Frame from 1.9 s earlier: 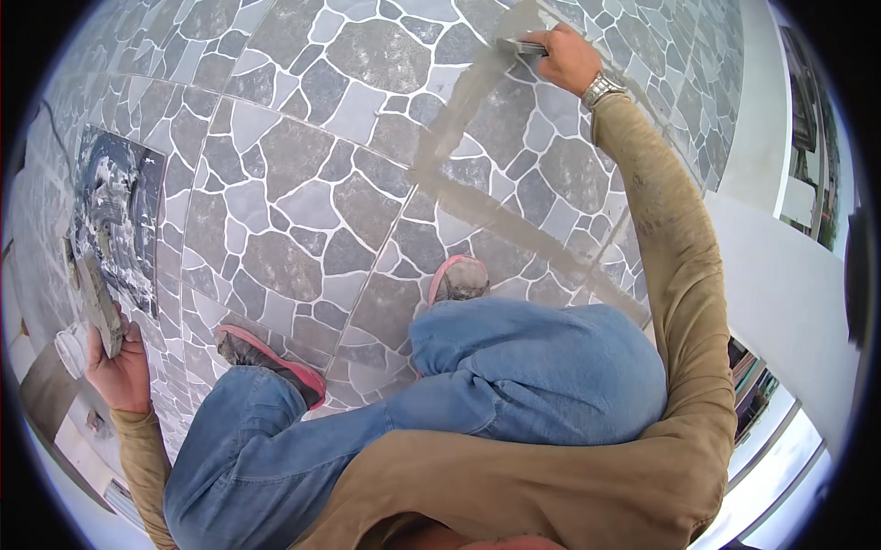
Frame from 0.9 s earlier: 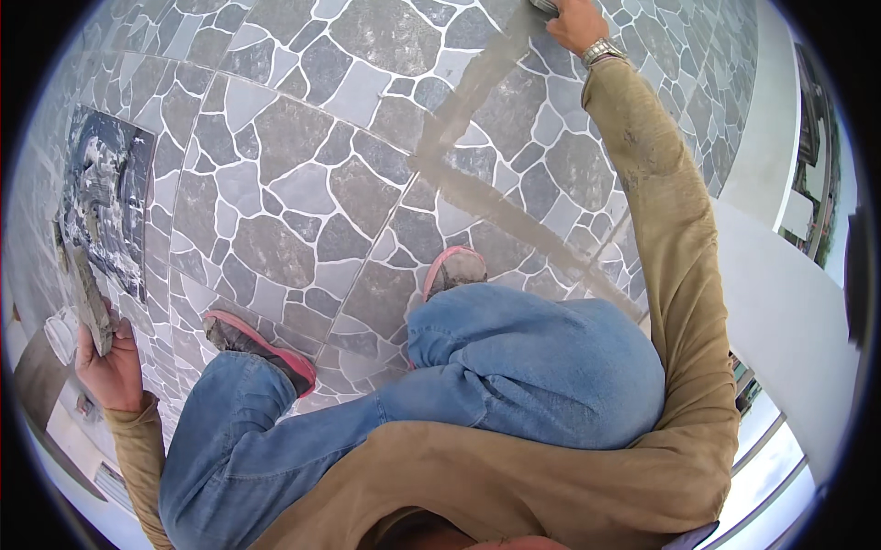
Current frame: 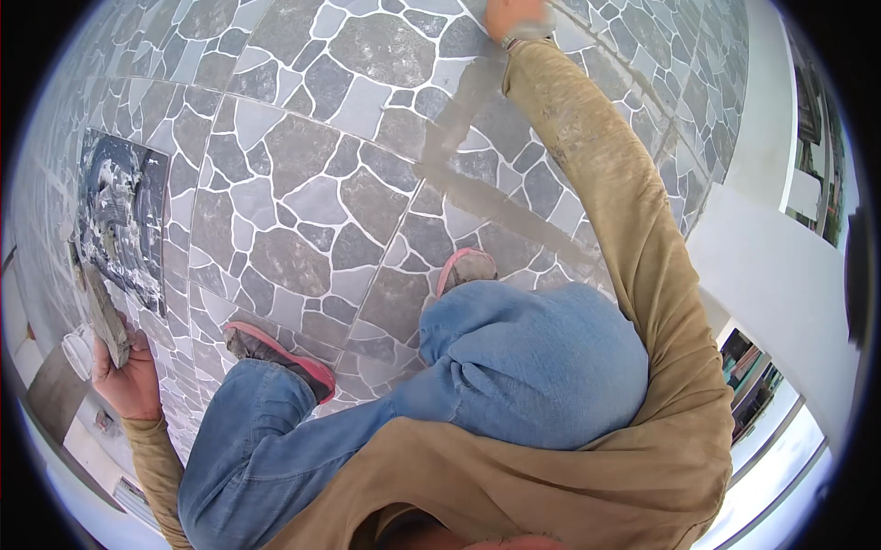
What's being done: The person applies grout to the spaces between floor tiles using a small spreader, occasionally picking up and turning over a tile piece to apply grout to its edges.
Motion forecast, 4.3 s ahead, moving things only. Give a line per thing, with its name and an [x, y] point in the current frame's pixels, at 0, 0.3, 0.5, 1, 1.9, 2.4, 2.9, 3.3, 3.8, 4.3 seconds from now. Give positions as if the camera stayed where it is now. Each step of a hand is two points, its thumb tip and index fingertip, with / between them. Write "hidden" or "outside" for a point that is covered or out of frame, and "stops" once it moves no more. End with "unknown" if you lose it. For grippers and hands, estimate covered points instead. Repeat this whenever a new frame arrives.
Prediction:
square tile piece coated in grout: [106, 316] [97, 307] [102, 333] [102, 335] [115, 306] [114, 291] [113, 277] [79, 322] [132, 278] [244, 213]
dark rubber grout spreader: [534, 11] [536, 13] [537, 13] outside [537, 12] outside [494, 79] [538, 30] [445, 160] [425, 504]
left hand: [99, 342]/[104, 308] [91, 333]/[95, 295] [100, 354]/[103, 322] [96, 353]/[101, 319] [106, 334]/[117, 301] [103, 319]/[113, 288] [102, 308]/[113, 275] [75, 357]/[76, 326] [97, 112]/[130, 76] [200, 203]/[224, 193]
right hand: [490, 12]/[501, 16] outside [550, 26]/[541, 7] outside [558, 25]/[536, 6] [566, 9]/outside [520, 89]/[494, 70] [544, 36]/[540, 20] [464, 170]/[453, 147] [419, 491]/[455, 458]

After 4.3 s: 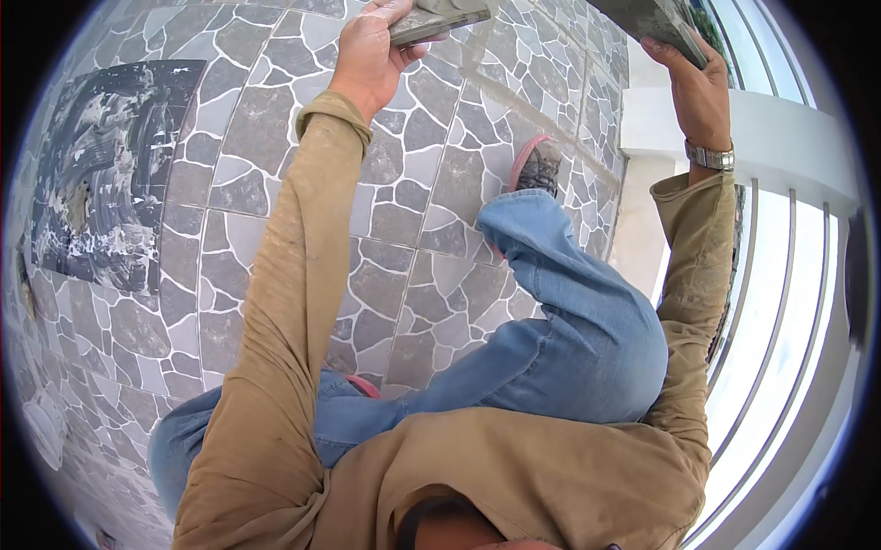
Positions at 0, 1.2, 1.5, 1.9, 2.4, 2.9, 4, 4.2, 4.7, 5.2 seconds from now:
square tile piece coated in grout: [440, 16] [536, 77] [521, 58] [492, 81] [498, 93] [519, 77] [530, 102] [539, 124] [528, 129] [531, 131]
dark rubber grout spreader: [657, 21] [566, 100] [589, 86] [590, 106] [583, 101] [573, 100] [561, 89] [564, 81] [588, 145] [561, 139]
left hand: [381, 9]/[410, 7] [510, 61]/[514, 47] [499, 38]/[496, 26] [469, 64]/[484, 59] [477, 73]/[490, 68] [505, 68]/[501, 52] [516, 108]/[528, 97] [520, 124]/[532, 113] [514, 108]/[518, 99] [519, 124]/[527, 116]
right hand: [653, 43]/[650, 23] [572, 117]/[579, 84] [610, 102]/[597, 85] [622, 103]/[606, 71] [618, 89]/[595, 69] [601, 91]/[586, 88] [589, 81]/[585, 84] [590, 77]/[587, 80] [598, 119]/[565, 95] [570, 109]/[545, 88]

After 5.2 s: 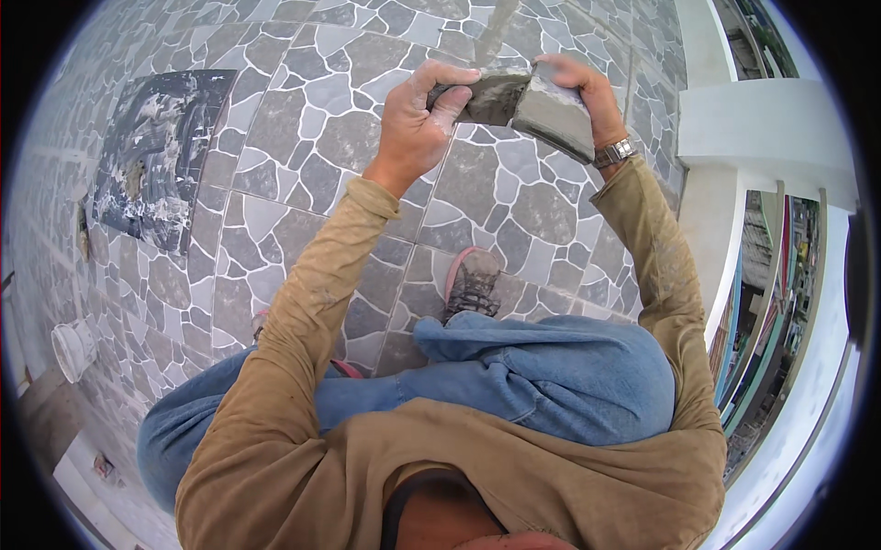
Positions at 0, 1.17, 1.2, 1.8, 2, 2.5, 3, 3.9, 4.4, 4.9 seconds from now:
square tile piece coated in grout: [485, 96] [412, 45] [412, 43] [444, 45] [453, 47] [456, 78] [462, 94] [499, 105] [433, 132] [433, 146]
dark rubber grout spreader: [556, 114] [575, 52] [575, 53] [504, 77] [507, 77] [550, 86] [576, 59] [562, 81] [613, 101] [486, 143]
left hand: [468, 90]/[475, 79] [381, 46]/[392, 37] [381, 45]/[388, 35] [446, 76]/[432, 32] [452, 79]/[440, 34] [442, 109]/[452, 75] [424, 87]/[445, 82] [458, 95]/[478, 93] [415, 118]/[422, 117] [428, 117]/[436, 121]
right hand: [557, 75]/[530, 59] [592, 72]/[590, 57] [593, 72]/[588, 59] [541, 82]/[516, 82] [547, 76]/[523, 77] [582, 76]/[568, 79] [587, 81]/[577, 59] [561, 117]/[561, 87] [614, 118]/[610, 104] [526, 155]/[484, 139]

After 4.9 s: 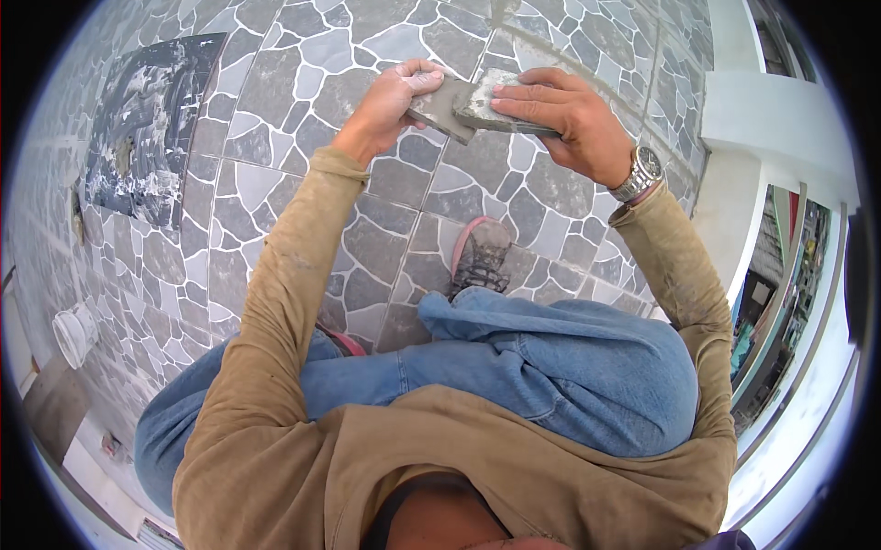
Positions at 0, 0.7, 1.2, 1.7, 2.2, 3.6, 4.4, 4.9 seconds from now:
square tile piece coated in grout: [443, 107] [385, 64] [390, 56] [195, 131] [165, 163] [176, 234] [312, 78] [262, 69]
dark rubber grout spreader: [505, 107] [487, 50] [489, 79] [496, 3] [463, 0] outside [522, 21] outside
left hand: [438, 75]/[446, 79] [364, 51]/[380, 49] [363, 40]/[377, 39] [177, 109]/[199, 102] [148, 156]/[167, 138] [158, 226]/[175, 206] [289, 65]/[303, 62] [240, 61]/[251, 60]
right hand: [550, 123]/[503, 102] [502, 52]/[487, 36] [509, 87]/[493, 63] [499, 11]/[497, 3] [472, 27]/[470, 18] [453, 1]/outside [510, 20]/[529, 25] outside

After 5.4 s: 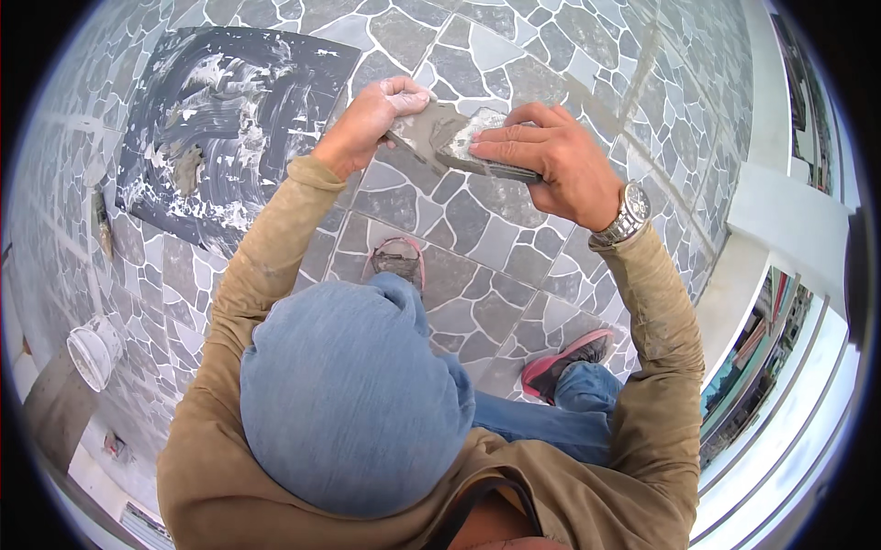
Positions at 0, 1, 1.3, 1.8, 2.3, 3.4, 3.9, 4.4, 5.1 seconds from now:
square tile piece coated in grout: [427, 133] [433, 242] [435, 240] stops
dark rubber grout spreader: [485, 147] [554, 101] [567, 109] [596, 99] [503, 40] hidden [454, 55] [529, 30] [486, 5]
left hand: [424, 97]/[426, 102] [422, 223]/[427, 218] [422, 222]/[427, 217] [424, 222]/[429, 218] [421, 223]/[428, 219] [427, 220]/[435, 216] [422, 221]/[429, 218] [422, 220]/[429, 215] [427, 222]/[435, 219]
right hand: [543, 165]/[482, 144] [577, 127]/[572, 99] [582, 125]/[586, 106] [585, 91]/[597, 96] [510, 59]/[506, 38] [484, 19]/[493, 22] [464, 56]/[465, 35] [528, 41]/[538, 41] outside

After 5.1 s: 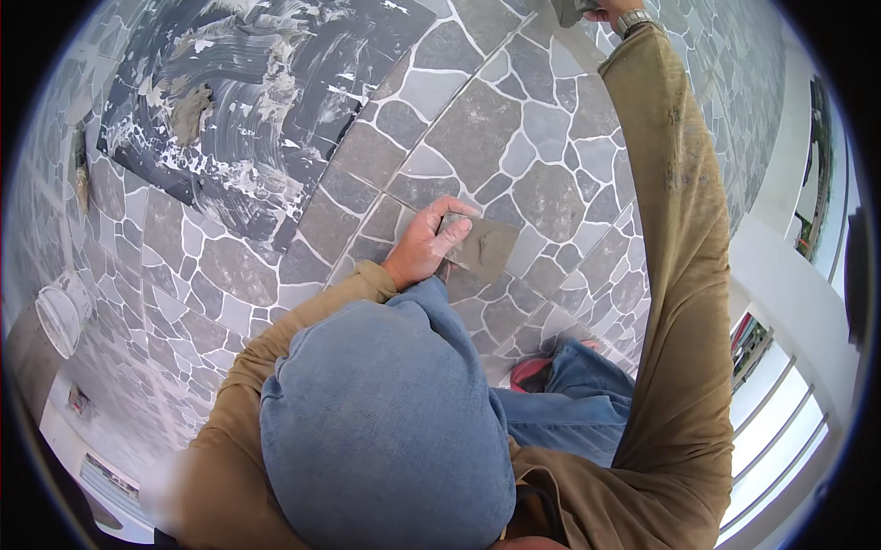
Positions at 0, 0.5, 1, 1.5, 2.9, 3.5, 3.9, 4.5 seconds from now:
dark rubber grout spreader: [573, 10] [540, 11] [576, 41] [605, 70] [569, 9] [624, 102] [536, 22] [545, 16]
right hand: outside [556, 28]/[546, 0] outside [629, 81]/[597, 56] [581, 15]/outside [645, 109]/[626, 85] [554, 42]/[538, 19] [549, 39]/[541, 17]

